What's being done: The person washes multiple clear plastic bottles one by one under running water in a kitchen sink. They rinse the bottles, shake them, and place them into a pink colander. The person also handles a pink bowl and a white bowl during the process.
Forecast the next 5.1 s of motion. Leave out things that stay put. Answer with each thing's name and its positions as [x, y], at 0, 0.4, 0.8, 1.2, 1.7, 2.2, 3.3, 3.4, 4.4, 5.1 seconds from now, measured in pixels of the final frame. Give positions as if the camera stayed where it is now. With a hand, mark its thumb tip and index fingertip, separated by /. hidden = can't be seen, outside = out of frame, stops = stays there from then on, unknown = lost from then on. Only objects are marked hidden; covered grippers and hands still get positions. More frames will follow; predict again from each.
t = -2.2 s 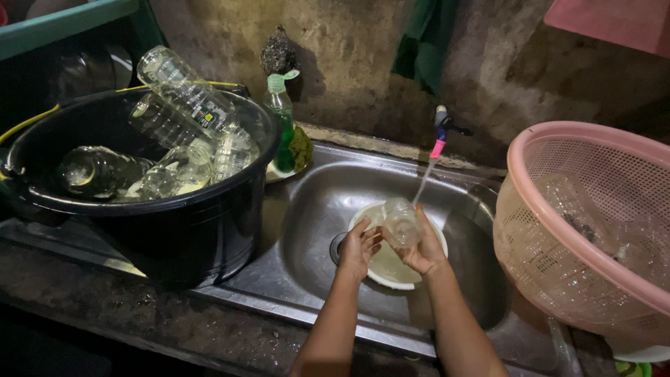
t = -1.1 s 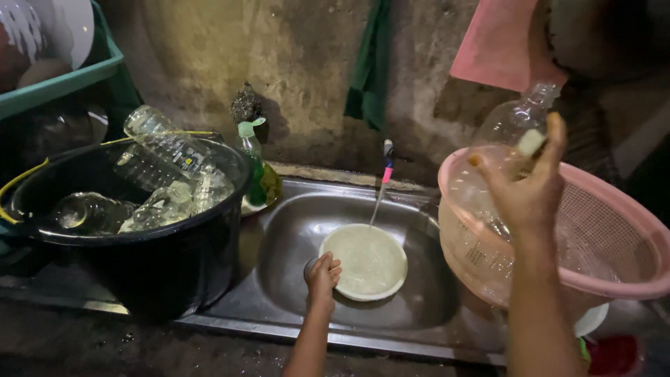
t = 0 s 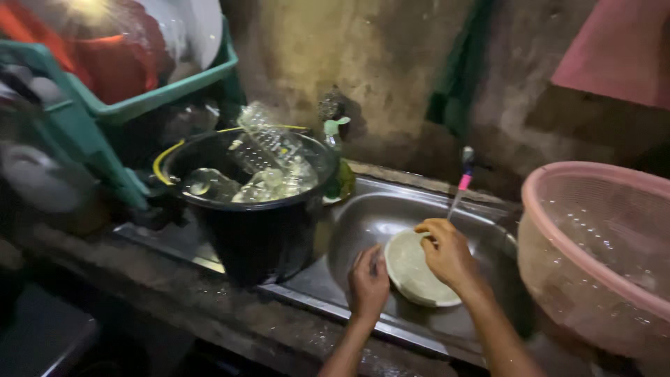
clear ribbed plastic bottle with small label: [270, 136] [270, 136] [275, 138] [282, 144] [296, 151] [371, 171] [403, 246] [415, 235] [450, 235] [447, 235]
black bucket with yellow handle: [253, 201] [253, 201] [243, 198] [243, 196] [251, 193] [263, 176] stops
left hand: [380, 258]/[378, 248] [312, 181]/[302, 171] [292, 185]/[285, 202] [292, 188]/[287, 206] [295, 188]/[285, 206] [357, 206]/[333, 182] [413, 253]/[392, 240] [422, 258]/[399, 239] [321, 227]/[305, 229] [359, 243]/[353, 236]
right hand: [424, 236]/[418, 226] [328, 175]/[326, 168] [295, 167]/[305, 149] [297, 181]/[314, 150] [295, 171]/[307, 142] [421, 163]/[419, 155] [432, 250]/[428, 246] [425, 246]/[422, 246] [435, 245]/[457, 243] [430, 244]/[454, 242]

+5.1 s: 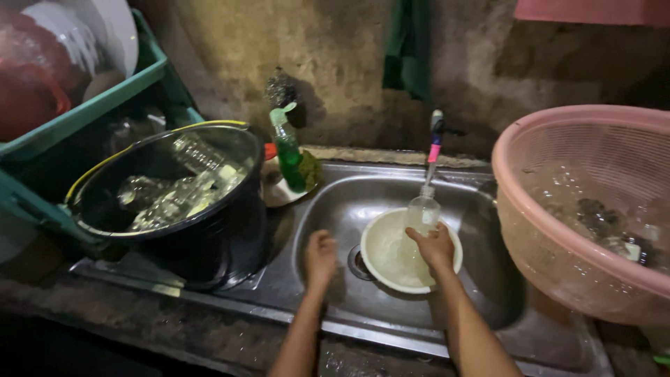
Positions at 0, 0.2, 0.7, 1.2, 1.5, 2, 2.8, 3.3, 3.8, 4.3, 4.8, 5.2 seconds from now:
clear ribbed plastic bottle with small label: [422, 220] [420, 220] [416, 224] [412, 221] [420, 222] [411, 226] [394, 248] stops
black bucket with yellow handle: [176, 205] [176, 205] [176, 205] [176, 205] [176, 205] [176, 205] [198, 219] [198, 215] [124, 254] [97, 281] [121, 264] [121, 264]
left hand: [332, 243]/[326, 236] [386, 254]/[379, 243] [412, 266]/[389, 240] [413, 267]/[394, 241] [414, 268]/[395, 243] [396, 255]/[381, 233] [121, 239]/[111, 258] [102, 265]/[46, 266] [27, 333]/outside outside [314, 255]/[303, 236] [401, 243]/[382, 234]
right hand: [407, 232]/[436, 224] [405, 234]/[434, 224] [412, 228]/[430, 223] [406, 230]/[432, 218] [409, 233]/[423, 228] [402, 242]/[424, 217] [252, 181]/[264, 181] [214, 211]/[224, 195] [149, 263]/[167, 237] [108, 282]/[136, 256] [340, 256]/[357, 230] [402, 251]/[418, 235]

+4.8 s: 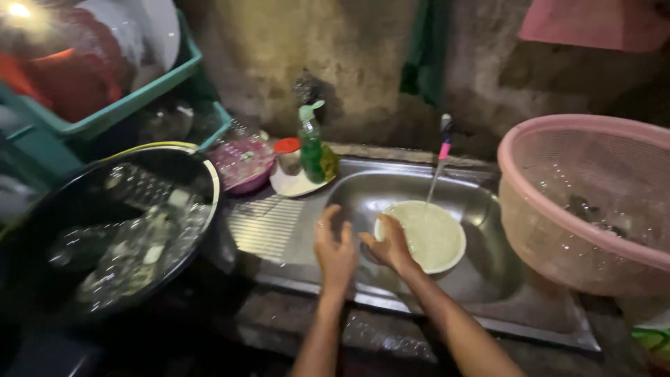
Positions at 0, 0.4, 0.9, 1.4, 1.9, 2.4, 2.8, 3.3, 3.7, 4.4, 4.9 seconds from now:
clear ribbed plastic bottle with small label: [410, 230] [405, 230] [429, 214] [434, 214] [433, 213] [446, 210] [436, 214] [438, 213] [429, 213] [435, 191] [436, 207]
left hand: [346, 225]/[336, 208] [411, 228]/[393, 221] [434, 231]/[417, 224] [435, 231]/[419, 223] [431, 231]/[418, 223] [390, 212]/[398, 214] [392, 213]/[398, 213] [415, 206]/[425, 212] [410, 206]/[409, 204] [419, 207]/[424, 204] [425, 214]/[420, 213]
right hand: [360, 234]/[375, 212] [410, 238]/[425, 225] [431, 233]/[437, 228] [432, 234]/[440, 227] [426, 234]/[438, 227] [439, 214]/[440, 206] [433, 219]/[437, 211] [457, 199]/[427, 208] [460, 201]/[430, 210] [441, 206]/[439, 201] [431, 229]/[441, 215]

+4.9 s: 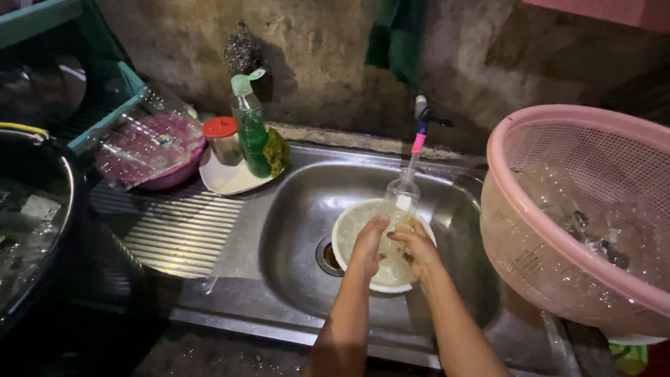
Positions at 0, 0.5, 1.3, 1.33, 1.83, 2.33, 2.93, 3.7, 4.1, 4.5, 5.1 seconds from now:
clear ribbed plastic bottle with small label: [398, 209] [401, 206] [402, 204] [402, 204] [400, 209] [399, 213] [378, 214] hidden hidden hidden hidden
left hand: [386, 218]/[379, 215] [387, 219]/[383, 214] [387, 217]/[381, 214] [387, 218]/[381, 215] [358, 210]/[365, 212] [362, 209]/[369, 208] [358, 209]/[372, 209] [333, 216]/[324, 205] [193, 175]/[192, 174] [179, 182]/[181, 184] [167, 182]/[168, 186]
right hand: [392, 236]/[404, 217] [394, 235]/[410, 214] [393, 234]/[412, 213] [393, 233]/[412, 212] [415, 210]/[398, 208] [430, 204]/[391, 211] [385, 220]/[383, 201] [535, 171]/[566, 142] [265, 191]/[268, 176] [250, 193]/[252, 189] [263, 201]/[273, 184]

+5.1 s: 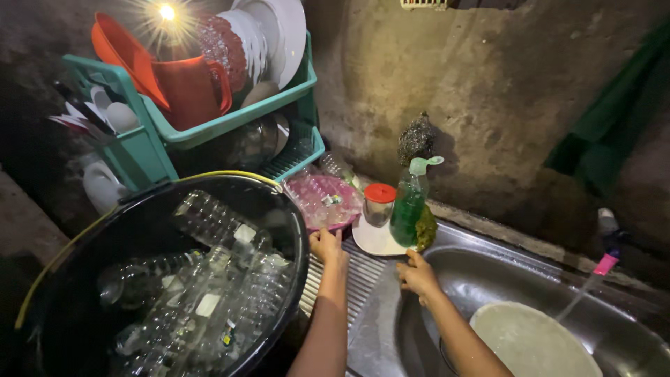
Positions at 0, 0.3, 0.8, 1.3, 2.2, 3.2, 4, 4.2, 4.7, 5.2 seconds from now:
pink plastic bowl: [323, 204] [328, 202] [361, 269] [350, 282] [357, 283] [348, 284] stops
clear plastic bottle with black and yellow label: hidden hidden hidden [379, 272] [390, 282] [446, 320] [454, 342] [478, 318] [541, 332] [536, 347]
left hand: [323, 224]/[323, 228] [327, 236]/[327, 236] [358, 306]/[358, 309] [346, 322]/[346, 322] [379, 341]/[367, 324] [454, 311]/[430, 294] [463, 318]/[446, 306] [484, 316]/[458, 297] [530, 351]/[511, 333] [541, 375]/[509, 339]
right hand: [398, 266]/[408, 251] [403, 267]/[408, 258] [424, 281]/[415, 278] [392, 284]/[412, 275] [402, 314]/[407, 304] [551, 349]/[542, 349] [523, 337]/[504, 323] [493, 342]/[500, 323] [528, 348]/[550, 343] [547, 345]/[560, 343]

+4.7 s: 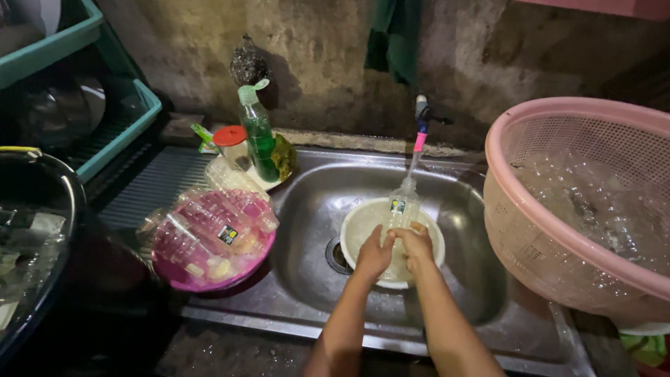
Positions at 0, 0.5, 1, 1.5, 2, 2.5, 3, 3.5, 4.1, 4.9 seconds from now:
left hand: [392, 236]/[380, 227] [403, 251]/[382, 232] [405, 259]/[395, 238] [409, 254]/[385, 229] [407, 255]/[386, 231] [410, 260]/[384, 231] [410, 260]/[384, 231] [409, 260]/[384, 229] [335, 219]/[340, 219] [335, 219]/[344, 216]
right hand: [393, 233]/[411, 223] [405, 225]/[417, 220] [392, 237]/[416, 222] [393, 228]/[420, 219] [391, 227]/[423, 216] [391, 226]/[422, 216] [391, 226]/[420, 217] [391, 225]/[421, 216] [408, 210]/[400, 204] [418, 201]/[387, 206]

